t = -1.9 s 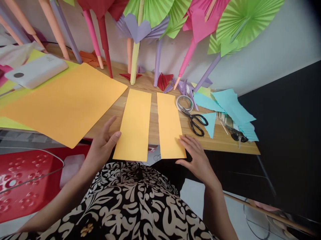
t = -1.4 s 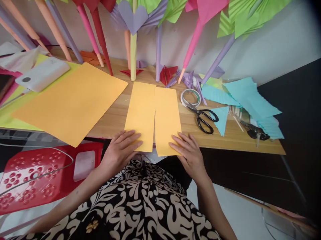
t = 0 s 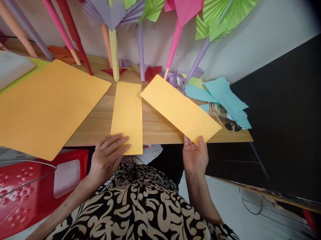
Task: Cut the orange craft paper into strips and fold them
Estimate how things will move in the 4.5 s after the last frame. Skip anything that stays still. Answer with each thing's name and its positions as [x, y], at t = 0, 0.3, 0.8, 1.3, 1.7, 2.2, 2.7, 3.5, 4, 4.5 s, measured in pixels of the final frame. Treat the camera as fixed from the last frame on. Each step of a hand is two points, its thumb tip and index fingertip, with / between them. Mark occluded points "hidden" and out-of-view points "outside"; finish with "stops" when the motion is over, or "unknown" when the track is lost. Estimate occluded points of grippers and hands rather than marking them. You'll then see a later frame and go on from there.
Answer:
orange paper strip: [180, 110] [178, 118] [160, 123] [160, 121] [157, 120] [159, 119] [157, 121] [157, 129] stops
purple folded paper piece: [156, 84] [156, 84] [156, 84] [156, 84] [156, 84] [156, 84] [156, 84] [156, 84] [157, 86] [186, 78]
left hand: [121, 151]/[130, 147] [120, 151]/[130, 147] [121, 151]/[129, 147] [121, 151]/[130, 148] [121, 152]/[130, 148] [127, 169]/[133, 170] [152, 152]/[147, 162] [150, 156]/[146, 166] [148, 155]/[145, 169] [150, 155]/[147, 169]
right hand: [200, 135]/[200, 127] [193, 140]/[188, 133] [160, 149]/[156, 153] [160, 149]/[158, 158] [168, 146]/[159, 160] [163, 150]/[161, 157] [160, 152]/[159, 161] [191, 126]/[183, 128] [156, 89]/[152, 91] [190, 75]/[183, 73]

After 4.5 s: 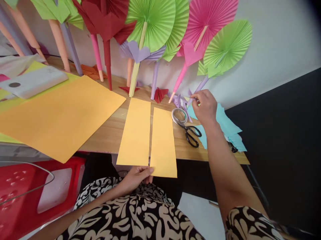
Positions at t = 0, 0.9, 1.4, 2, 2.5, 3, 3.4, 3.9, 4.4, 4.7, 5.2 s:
orange paper strip: [136, 131] [136, 131] [139, 130] [130, 132] [129, 133] [132, 132] [132, 130] [132, 130] [133, 131] [134, 133] [138, 133]
orange paper strip: [164, 141] [163, 138] [162, 134] [157, 139] [158, 137] [158, 135] [157, 134] [156, 133] [157, 133] [159, 136] [163, 137]
purple folded paper piece: [190, 101] [182, 96] stops
left hand: [156, 166]/[151, 182] [154, 171]/[148, 180] [144, 161]/[136, 177] [144, 163]/[135, 181] [138, 163]/[137, 178] [141, 164]/[134, 182] [144, 164]/[135, 180] [144, 166]/[133, 181] [147, 166]/[136, 182] [148, 169]/[135, 184] [124, 160]/[118, 172]
right hand: [194, 99]/[188, 97] [169, 162]/[169, 171] [164, 164]/[165, 178] [160, 167]/[163, 183] [161, 164]/[162, 180] [158, 165]/[159, 179] [152, 170]/[154, 180] [158, 164]/[160, 177] [157, 168]/[154, 172] [145, 166]/[147, 162] [147, 166]/[151, 158]

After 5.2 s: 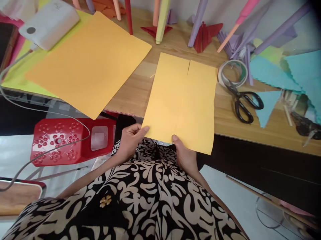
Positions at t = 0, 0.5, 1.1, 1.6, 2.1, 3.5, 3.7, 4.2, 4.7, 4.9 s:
orange paper strip: [167, 96] [164, 101] [165, 101] [124, 75] [144, 77] [140, 72] stops
orange paper strip: [199, 105] [199, 107] [199, 108] [223, 111] [190, 93] [195, 85] [194, 85] [196, 82] stops
left hand: [149, 126]/[143, 137] [141, 124]/[140, 140] [159, 133]/[149, 147] [109, 86]/[94, 85] [144, 116]/[149, 117] [178, 123]/[177, 123] [176, 124]/[175, 126] [178, 120]/[176, 123] [181, 120]/[177, 122] [182, 118]/[177, 122]
right hand: [173, 136]/[178, 129] [179, 135]/[173, 133] [192, 137]/[188, 132] [223, 133]/[223, 128] [201, 130]/[190, 125] [194, 129]/[194, 129] [193, 128]/[193, 129] [191, 126]/[192, 127] stops

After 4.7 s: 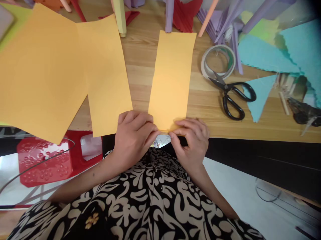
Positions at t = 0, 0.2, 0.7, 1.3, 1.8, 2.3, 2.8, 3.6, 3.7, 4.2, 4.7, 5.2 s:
orange paper strip: [172, 80] [172, 80] [171, 81] [172, 81] [171, 82] [171, 84] [169, 87] [170, 92] [167, 93] [194, 111] [221, 129] [163, 113]
left hand: [159, 129]/[155, 132] [160, 127]/[155, 131] [155, 125]/[153, 132] [149, 123]/[146, 131] [162, 144]/[170, 142] [163, 152]/[173, 144] [149, 149]/[157, 142] [161, 145]/[165, 139] [163, 144]/[167, 139] [118, 120]/[125, 119] [93, 93]/[110, 82] [153, 50]/[155, 51]
right hand: [171, 131]/[173, 134] [172, 130]/[174, 134] [176, 131]/[177, 135] [181, 130]/[184, 135] [183, 131]/[183, 127] [182, 131]/[183, 125] [191, 134]/[189, 128] [175, 136]/[171, 137] [174, 138]/[171, 139] unknown

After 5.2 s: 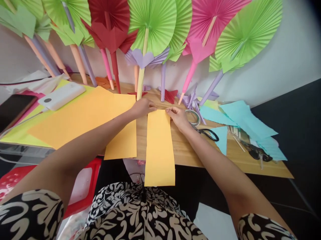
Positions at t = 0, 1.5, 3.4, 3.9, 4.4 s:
right hand: [165, 110]/[165, 112] [164, 110]/[163, 110] [165, 113]/[162, 112] [171, 113]/[167, 115] [171, 111]/[166, 111]

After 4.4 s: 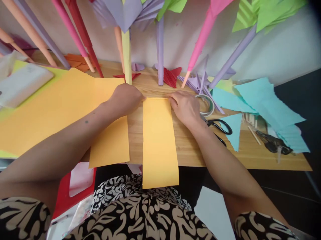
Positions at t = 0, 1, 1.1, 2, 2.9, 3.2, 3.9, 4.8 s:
orange paper strip: [160, 141] [161, 145] [161, 145] [157, 144] [153, 147] [153, 144] [153, 143] [155, 142]
right hand: [171, 99]/[165, 98] [166, 97]/[167, 103] [169, 94]/[168, 104] [166, 100]/[165, 102] [163, 103]/[161, 105] [169, 100]/[167, 103] [167, 100]/[165, 102] [170, 100]/[169, 103]

